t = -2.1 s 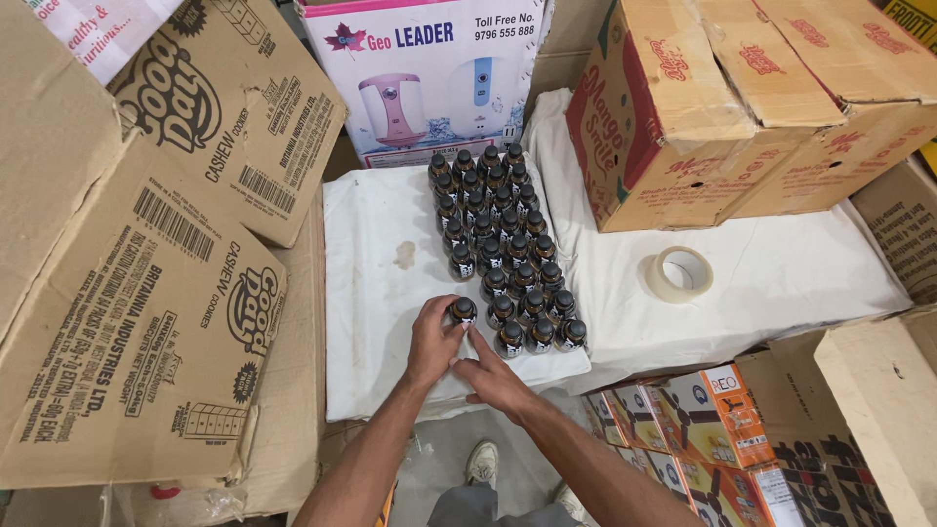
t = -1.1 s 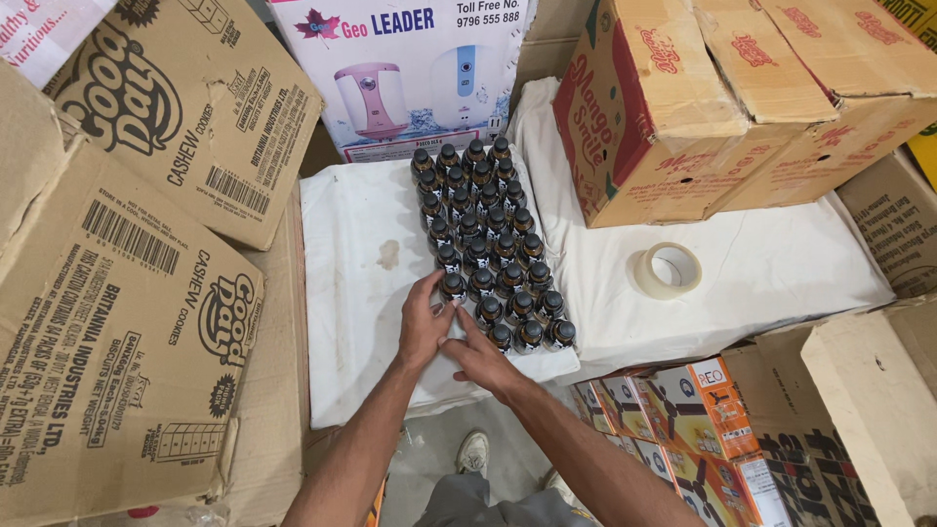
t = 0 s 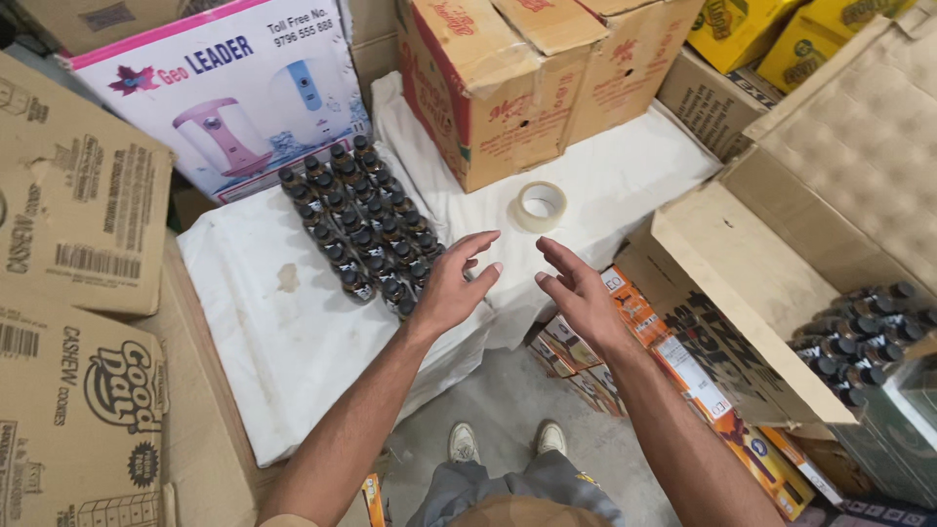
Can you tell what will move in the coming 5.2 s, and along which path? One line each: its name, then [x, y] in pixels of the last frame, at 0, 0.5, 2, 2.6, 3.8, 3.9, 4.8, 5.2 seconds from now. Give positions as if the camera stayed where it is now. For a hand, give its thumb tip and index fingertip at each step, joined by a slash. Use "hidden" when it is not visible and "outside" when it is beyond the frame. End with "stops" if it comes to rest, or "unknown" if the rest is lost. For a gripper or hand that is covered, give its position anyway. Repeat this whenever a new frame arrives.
small dark bottle with black cap: hidden hidden [881, 345] [715, 312] [370, 358] [367, 351] [364, 318] [371, 314]
left hand: [500, 267]/[500, 233] [702, 308]/[719, 269] [890, 363]/[898, 324] [736, 340]/[722, 293] [383, 369]/[364, 350] [378, 361]/[360, 344] [369, 326]/[345, 315] [357, 345]/[329, 327]
right hand: [537, 279]/[541, 239] [748, 328]/[755, 286] [912, 354]/[911, 325] [750, 321]/[736, 295] [377, 351]/[374, 382] [371, 342]/[365, 373] [367, 324]/[356, 343] [340, 338]/[339, 356]

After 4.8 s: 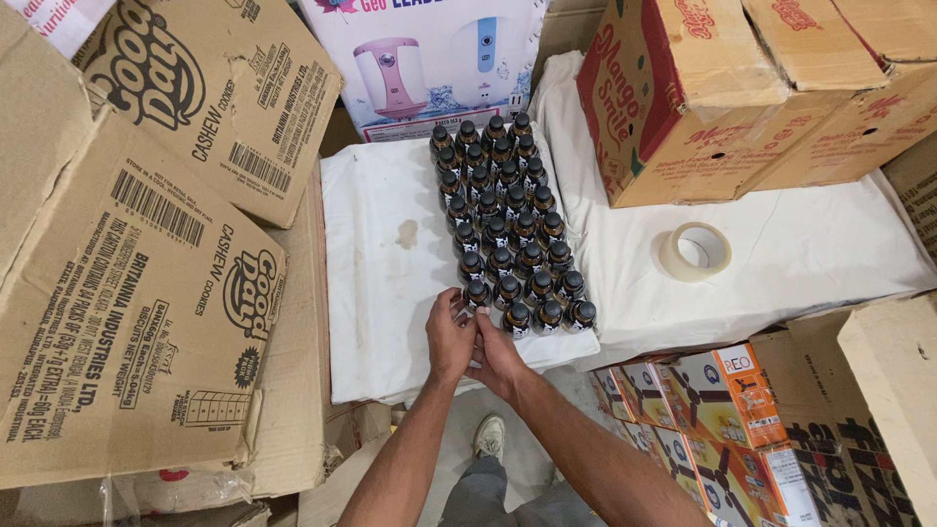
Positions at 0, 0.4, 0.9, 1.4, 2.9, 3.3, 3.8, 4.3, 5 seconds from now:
small dark bottle with black cap: hidden hidden hidden hidden outside outside [874, 426] [607, 381] [497, 344]
left hand: [482, 311]/[461, 291] [465, 326]/[443, 297] [477, 278]/[478, 251] [691, 342]/[708, 284] outside outside [894, 468]/[905, 415] [617, 413]/[610, 372] [511, 362]/[495, 329]
right hand: [478, 306]/[458, 319] [456, 315]/[444, 329] [550, 304]/[543, 255] [821, 376]/[819, 326] outside outside [931, 475]/outside [638, 417]/[635, 378] [510, 410]/[521, 353]

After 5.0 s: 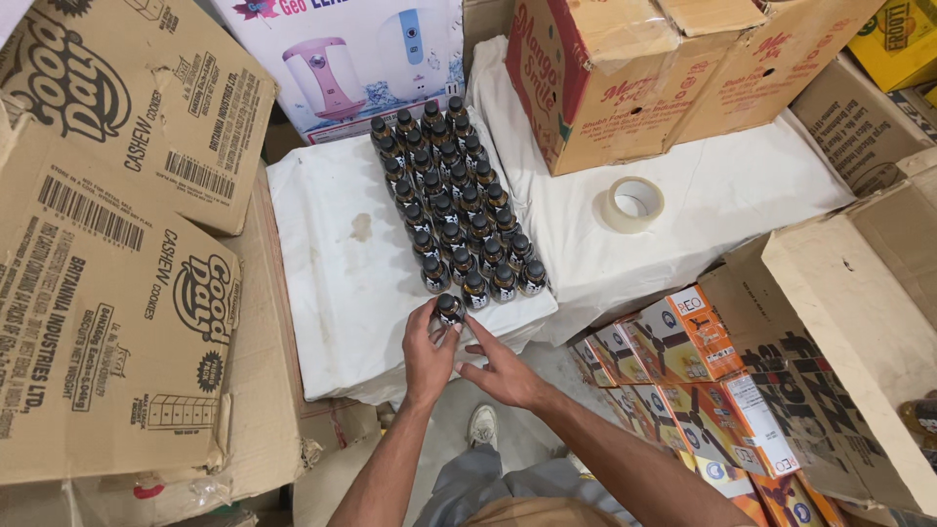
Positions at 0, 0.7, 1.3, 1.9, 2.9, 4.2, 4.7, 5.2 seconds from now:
small dark bottle with black cap: hidden hidden hidden hidden outside [911, 305] [649, 280] [434, 247]
left hand: [458, 326]/[439, 298] [455, 319]/[429, 287] [495, 296]/[487, 278] [889, 337]/[899, 268] outside outside [670, 318]/[654, 270] [437, 276]/[418, 232]
right hand: [456, 366]/[465, 316] [458, 352]/[463, 304] [599, 308]/[599, 262] [935, 350]/outside outside outside [694, 301]/[665, 285] [441, 257]/[444, 249]

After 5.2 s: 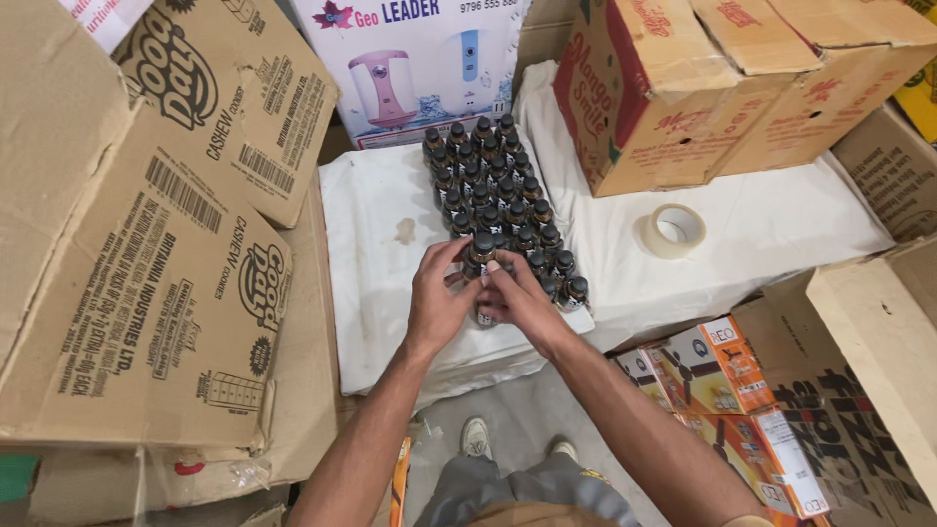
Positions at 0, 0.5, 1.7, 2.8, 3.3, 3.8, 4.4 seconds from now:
small dark bottle with black cap: [477, 255] [407, 231] [414, 160] stops
left hand: [484, 282]/[469, 238] [416, 239]/[397, 214] [384, 139]/[370, 157] [596, 258]/[610, 217] [871, 387]/[900, 340] outside outside
right hand: [492, 263]/[491, 256] [391, 234]/[416, 222] [387, 187]/[410, 168] [633, 272]/[652, 229] [929, 411]/outside outside outside

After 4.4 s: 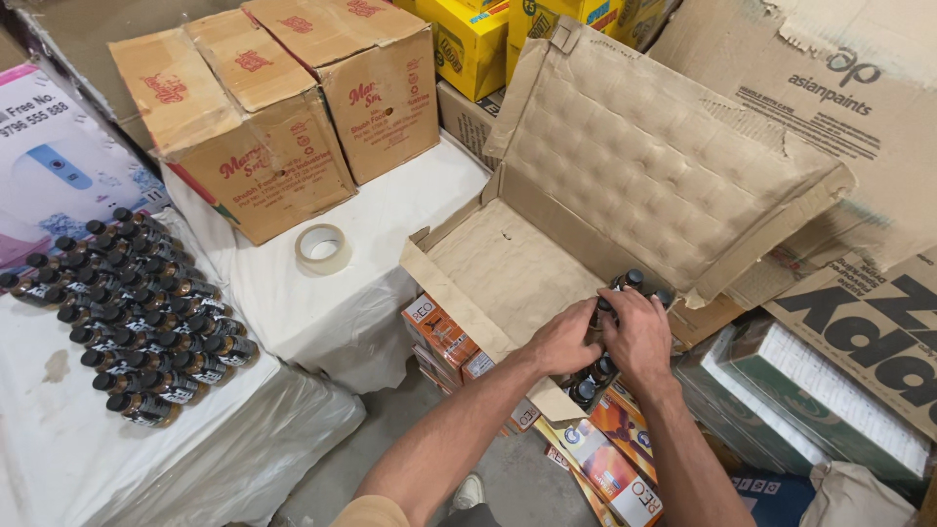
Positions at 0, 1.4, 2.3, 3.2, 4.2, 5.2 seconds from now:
small dark bottle with black cap: [602, 313] outside [27, 321] [38, 314] stops
left hand: [606, 348]/[598, 297] outside [26, 315]/[3, 311] outside [147, 321]/[164, 299] [581, 341]/[592, 324]
right hand: [604, 316]/[600, 291] outside outside outside [239, 324]/[244, 283] [657, 350]/[638, 353]

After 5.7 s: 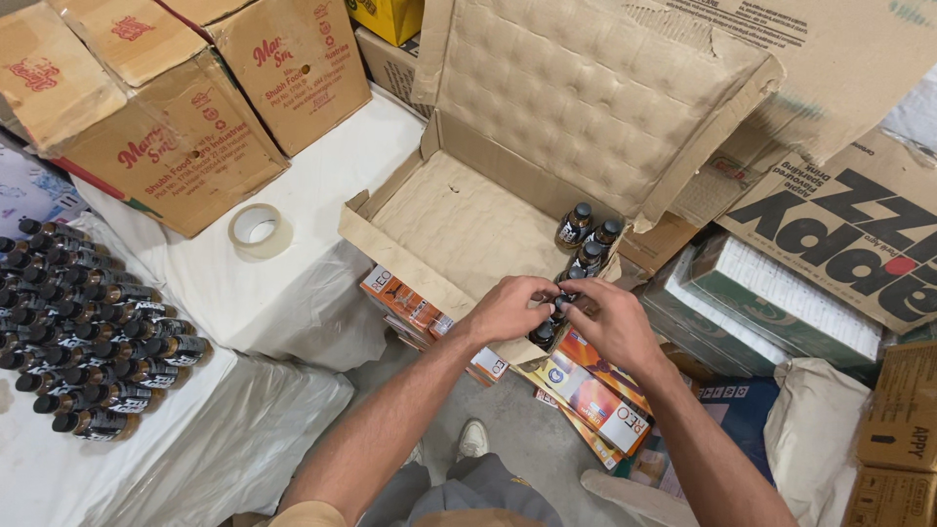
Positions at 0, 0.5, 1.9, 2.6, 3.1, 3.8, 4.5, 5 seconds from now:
small dark bottle with black cap: [556, 307] [552, 290] [157, 372] outside outside outside outside outside
left hand: [550, 307]/[560, 297] [548, 302]/[558, 276] [169, 395]/[141, 355] outside outside outside outside outside/[1, 387]
right hand: [568, 308]/[561, 285] [557, 292]/[556, 265] [158, 388]/[167, 348] outside outside outside outside [138, 394]/[134, 378]

